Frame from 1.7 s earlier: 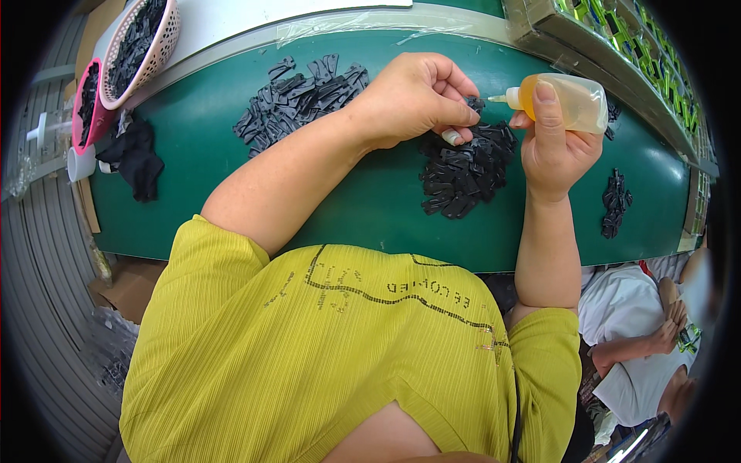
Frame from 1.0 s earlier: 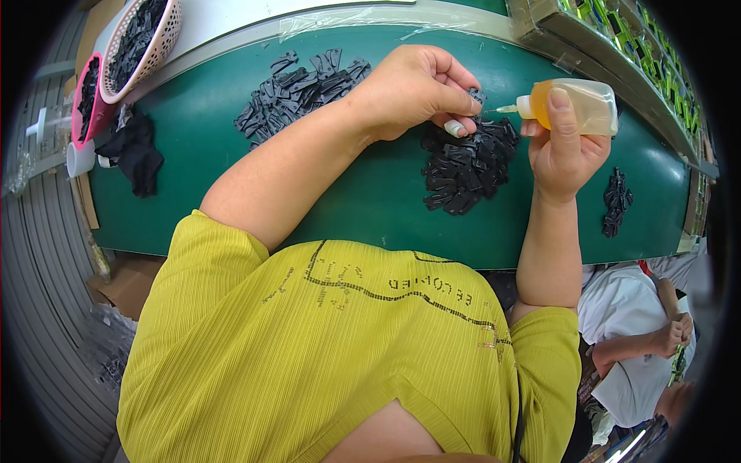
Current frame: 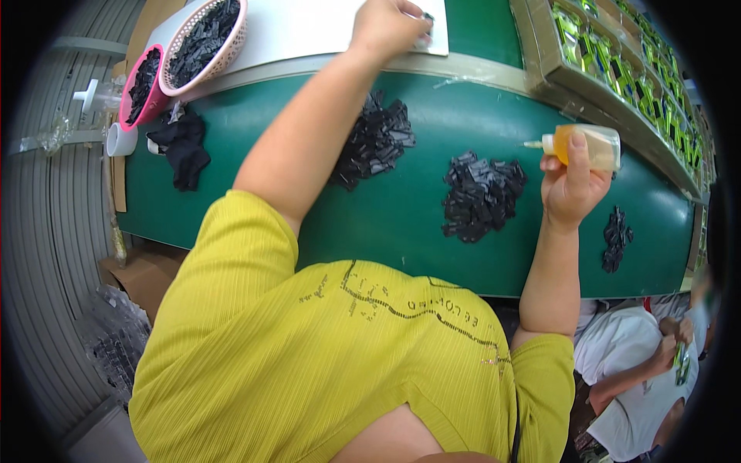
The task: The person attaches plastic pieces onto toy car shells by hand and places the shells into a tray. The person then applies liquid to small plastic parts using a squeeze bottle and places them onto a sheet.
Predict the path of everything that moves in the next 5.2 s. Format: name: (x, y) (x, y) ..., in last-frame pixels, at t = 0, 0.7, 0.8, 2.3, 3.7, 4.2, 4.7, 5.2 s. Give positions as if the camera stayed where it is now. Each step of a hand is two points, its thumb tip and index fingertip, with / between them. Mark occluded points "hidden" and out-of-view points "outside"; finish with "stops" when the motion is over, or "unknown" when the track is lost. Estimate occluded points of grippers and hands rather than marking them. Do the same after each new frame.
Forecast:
squeeze bottle with amber liquid: (584, 147) (568, 145) (564, 145) (544, 144) (580, 139) (583, 140) (580, 141) (562, 144)
small black plastic piece: hidden (482, 146) (481, 146) hidden hidden (417, 25) stops
small black plastic piece: hidden hidden hidden hidden hidden (460, 152) (468, 143) (478, 144)
left hand: (435, 27)/(423, 25) (480, 149)/(476, 141) (480, 148)/(477, 140) unknown
right hand: (579, 138)/(577, 133) (564, 137)/(562, 132) (557, 135)/(556, 131) (528, 137)/(529, 128) (572, 130)/(572, 125) (575, 132)/(574, 125) (571, 134)/(570, 128) (547, 134)/(547, 129)

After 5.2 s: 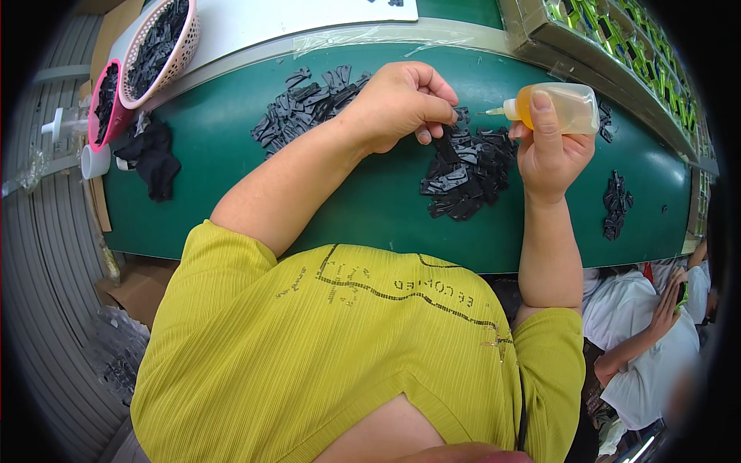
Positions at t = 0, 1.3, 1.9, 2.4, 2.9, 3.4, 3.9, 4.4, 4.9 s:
squeeze bottle with amber liquid: (555, 109) (536, 109) (556, 98) (571, 106) (561, 98) (470, 80) (442, 88) (436, 88) (456, 89)
small black plastic piece: (459, 116) hidden (463, 111) outside stops
small black plastic piece: hidden hidden hidden hidden hidden (323, 100) (349, 114) (347, 114) (340, 124)
right hand: (537, 99)/(536, 93) (512, 103)/(518, 95) (539, 92)/(541, 85) (564, 93)/(559, 90) (549, 87)/(549, 80) (456, 68)/(452, 65) (421, 78)/(424, 72) (410, 79)/(420, 75) (433, 79)/(437, 72)

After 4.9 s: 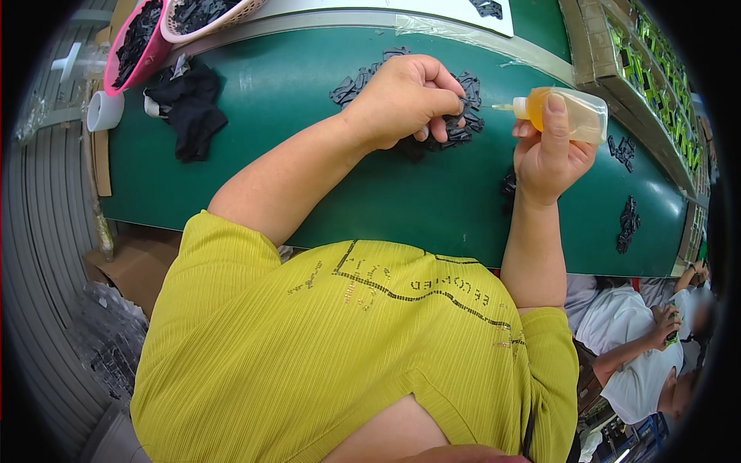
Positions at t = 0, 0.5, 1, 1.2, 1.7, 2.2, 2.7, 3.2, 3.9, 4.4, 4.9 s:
squeeze bottle with amber liquid: (564, 115) (537, 117) (569, 111) (571, 116) (584, 117) (581, 117) (563, 122) (555, 116) (565, 120) (546, 122) (560, 117)
small black plastic piece: (456, 113) (459, 119) (461, 100) (429, 13) outside stops
small black plastic piece: hidden hidden hidden hidden hidden (471, 71) (474, 108) stops
left hand: (459, 106)/(458, 97) (465, 107)/(461, 99) (465, 95)/(460, 87) (433, 17)/(423, 10) (468, 73)/(445, 56) (462, 79)/(461, 74) (470, 118)/(472, 97) (469, 125)/(471, 101) (470, 121)/(467, 103) stops
right hand: (549, 101)/(550, 96) (516, 109)/(522, 101) (559, 103)/(558, 100) (567, 104)/(563, 100) (580, 105)/(576, 102) (576, 106)/(573, 103) (548, 108)/(549, 103) (537, 103)/(542, 100) (551, 109)/(552, 102) (529, 112)/(532, 104) (548, 106)/(549, 100)

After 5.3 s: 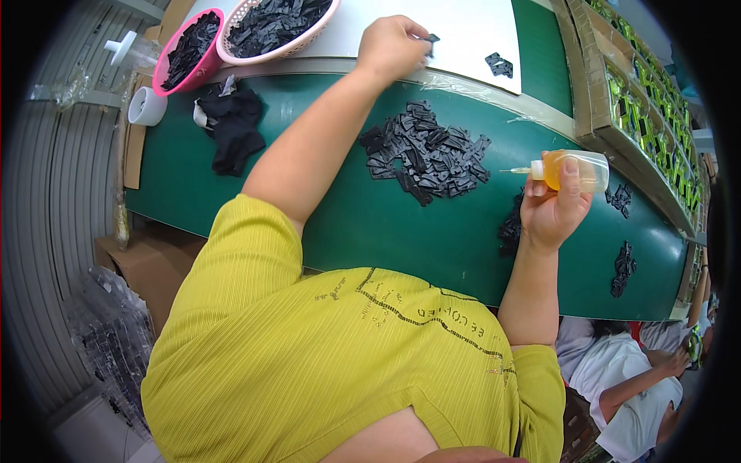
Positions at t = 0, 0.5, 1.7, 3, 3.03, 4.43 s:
squeeze bottle with amber liquid: (573, 171) (578, 165) (544, 156) (571, 160) (574, 162) (548, 158)
left hand: (433, 52)/(428, 42) (484, 148)/(468, 129) unknown
right hand: (570, 162)/(565, 160) (574, 156)/(572, 152) (529, 146)/(532, 142) (559, 150)/(555, 147) (571, 152)/(565, 150) (538, 147)/(537, 146)

